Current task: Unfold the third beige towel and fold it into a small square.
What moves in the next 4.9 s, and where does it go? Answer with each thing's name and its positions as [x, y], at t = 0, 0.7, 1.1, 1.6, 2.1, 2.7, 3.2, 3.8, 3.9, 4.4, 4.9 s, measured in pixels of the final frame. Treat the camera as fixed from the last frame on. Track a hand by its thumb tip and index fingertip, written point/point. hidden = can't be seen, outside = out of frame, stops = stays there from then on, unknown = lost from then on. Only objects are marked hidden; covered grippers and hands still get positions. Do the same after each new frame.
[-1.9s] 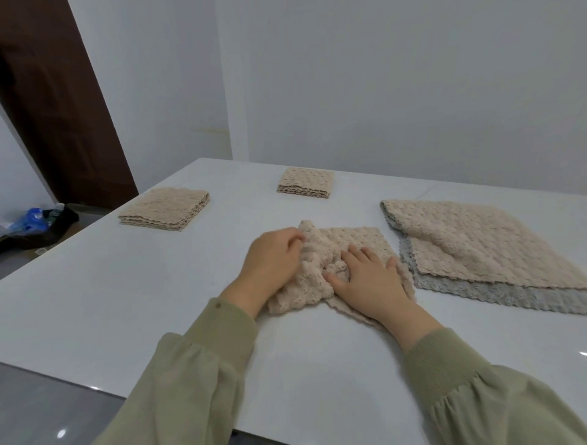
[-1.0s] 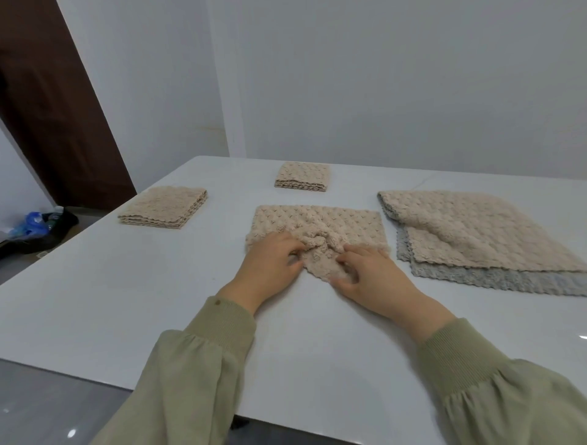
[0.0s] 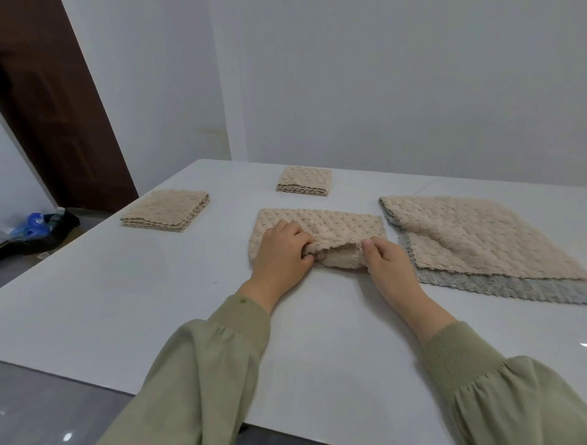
beige textured towel: [318, 235] [321, 244] [327, 265] [323, 267] [320, 273] [315, 280] [313, 278] [318, 272] [318, 272] [313, 218] [316, 235]
left hand: [310, 255]/[306, 250] [309, 271]/[307, 267] [301, 240]/[307, 263] [311, 265]/[294, 264] [276, 239]/[271, 224] [257, 219]/[252, 217] [256, 221]/[261, 217] [251, 211]/[250, 213] [249, 208]/[252, 211] [254, 196]/[254, 183] [255, 228]/[257, 217]
right hand: [365, 239]/[374, 261] [379, 255]/[384, 266] [376, 242]/[374, 268] [353, 287]/[349, 253] [337, 236]/[345, 233] [354, 224]/[358, 214] [361, 226]/[353, 222] [371, 217]/[371, 222] [375, 217]/[376, 222] [370, 178]/[361, 185] [388, 211]/[385, 201]

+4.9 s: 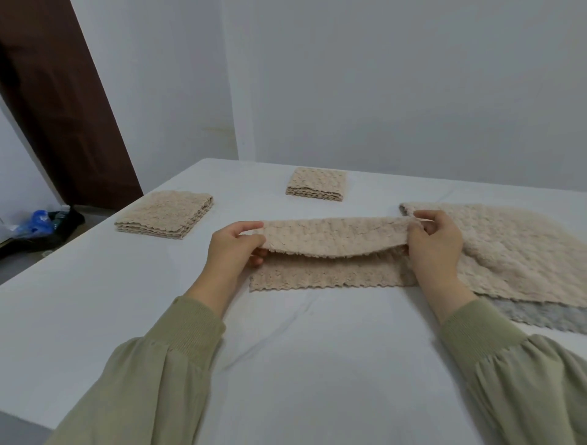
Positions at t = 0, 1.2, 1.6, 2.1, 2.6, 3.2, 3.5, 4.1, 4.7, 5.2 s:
beige textured towel: [332, 248] [334, 257] [334, 257] [328, 259] [324, 262] [326, 264] [322, 261] [322, 260] [326, 260] [321, 261]
left hand: [262, 238]/[265, 225] [257, 259]/[264, 258] [321, 273]/[315, 272] [308, 276]/[315, 275] [303, 286]/[303, 286] [304, 267]/[308, 267] [302, 265]/[296, 242] [301, 266]/[289, 241] [323, 248]/[319, 229] [297, 234]/[294, 214]
right hand: [416, 221]/[413, 211] [422, 267]/[410, 267] [421, 262]/[409, 263] [403, 282]/[400, 275] [416, 290]/[410, 290] [411, 269]/[405, 272] [341, 266]/[341, 245] [358, 243]/[363, 228] [345, 247]/[343, 229] [354, 225]/[356, 199]

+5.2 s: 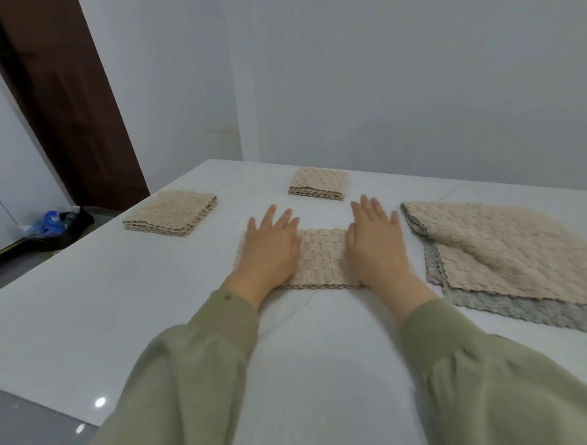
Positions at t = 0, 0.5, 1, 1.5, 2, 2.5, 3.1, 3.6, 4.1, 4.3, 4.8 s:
beige textured towel: [321, 258] [317, 258] [320, 259] [322, 280] [330, 296] [336, 306] stops
left hand: [297, 232]/[295, 212] [268, 246]/[264, 228] [279, 281]/[280, 271] [314, 315]/[309, 319] [319, 267]/[318, 272] [316, 255]/[306, 235] [296, 228]/[284, 231] [299, 234]/[285, 234] [299, 227]/[291, 227] [305, 228]/[296, 207] [299, 230]/[299, 217]
right hand: [353, 222]/[356, 197] [373, 241]/[376, 225] [374, 268]/[372, 252] [391, 276]/[389, 259] [369, 270]/[371, 249] [332, 255]/[334, 236] [359, 230]/[364, 241] [351, 237]/[358, 233] [356, 233]/[357, 226] [358, 239]/[354, 224] [352, 236]/[350, 223]

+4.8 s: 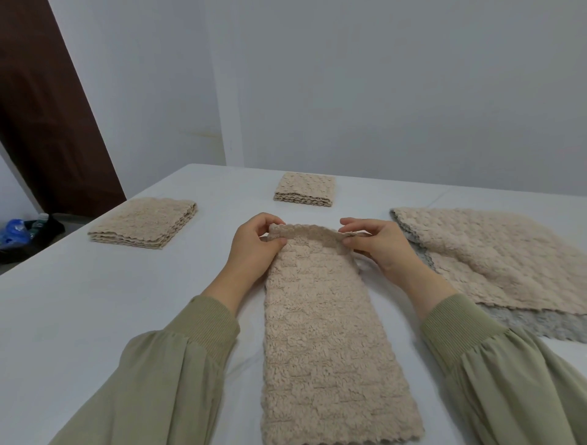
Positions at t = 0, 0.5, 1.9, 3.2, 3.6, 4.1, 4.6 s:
beige textured towel: [325, 326] [325, 324] [330, 314] [377, 208] [345, 213] [318, 292] [317, 267]
left hand: [286, 240]/[286, 226] [288, 235]/[283, 229] [290, 215]/[286, 221] [331, 66]/[315, 73] [313, 54]/[310, 32] [293, 139]/[286, 141] [271, 186]/[280, 185]
right hand: [343, 245]/[340, 232] [341, 239]/[343, 238] [352, 213]/[351, 209] [428, 6]/outside [400, 53]/[396, 49] [364, 154]/[375, 170] [354, 191]/[342, 185]

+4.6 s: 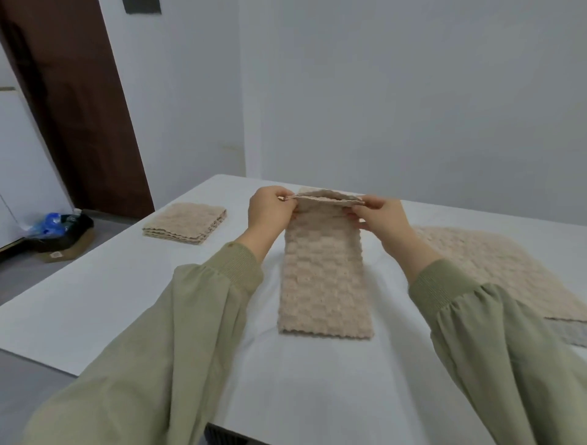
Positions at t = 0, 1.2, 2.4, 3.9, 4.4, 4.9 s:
beige textured towel: [325, 266] [327, 285] [317, 282] [286, 298] [273, 306] [270, 305]
left hand: [293, 202]/[300, 202] [297, 289]/[303, 287] [297, 242]/[288, 239] [267, 274]/[268, 264] [263, 290]/[263, 265] [265, 293]/[263, 266]
right hand: [356, 209]/[348, 205] [363, 294]/[355, 293] [313, 269]/[320, 251] [315, 296]/[317, 291] [285, 302]/[294, 275] [285, 301]/[294, 274]

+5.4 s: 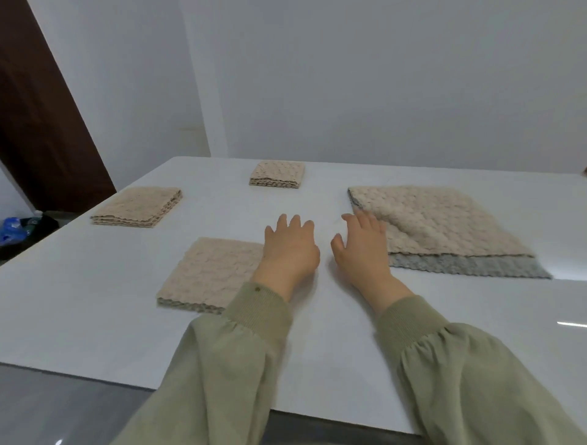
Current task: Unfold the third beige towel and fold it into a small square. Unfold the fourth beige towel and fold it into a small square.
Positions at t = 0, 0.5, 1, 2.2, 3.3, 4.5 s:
beige textured towel: [433, 220] [443, 215] [496, 211] [513, 209] [461, 238] [369, 223]
grey textured towel: [459, 265] [459, 265] [459, 265] [459, 265] [459, 265] [557, 218]
left hand: [308, 241]/[308, 217] [369, 232]/[363, 217] [441, 235]/[428, 215] [439, 250]/[420, 231] [399, 237]/[402, 230] [394, 234]/[368, 219]
right hand: [338, 233]/[344, 212] [392, 232]/[404, 209] [461, 225]/[466, 203] [512, 230]/[510, 227] [433, 255]/[426, 234] [466, 219]/[478, 209]

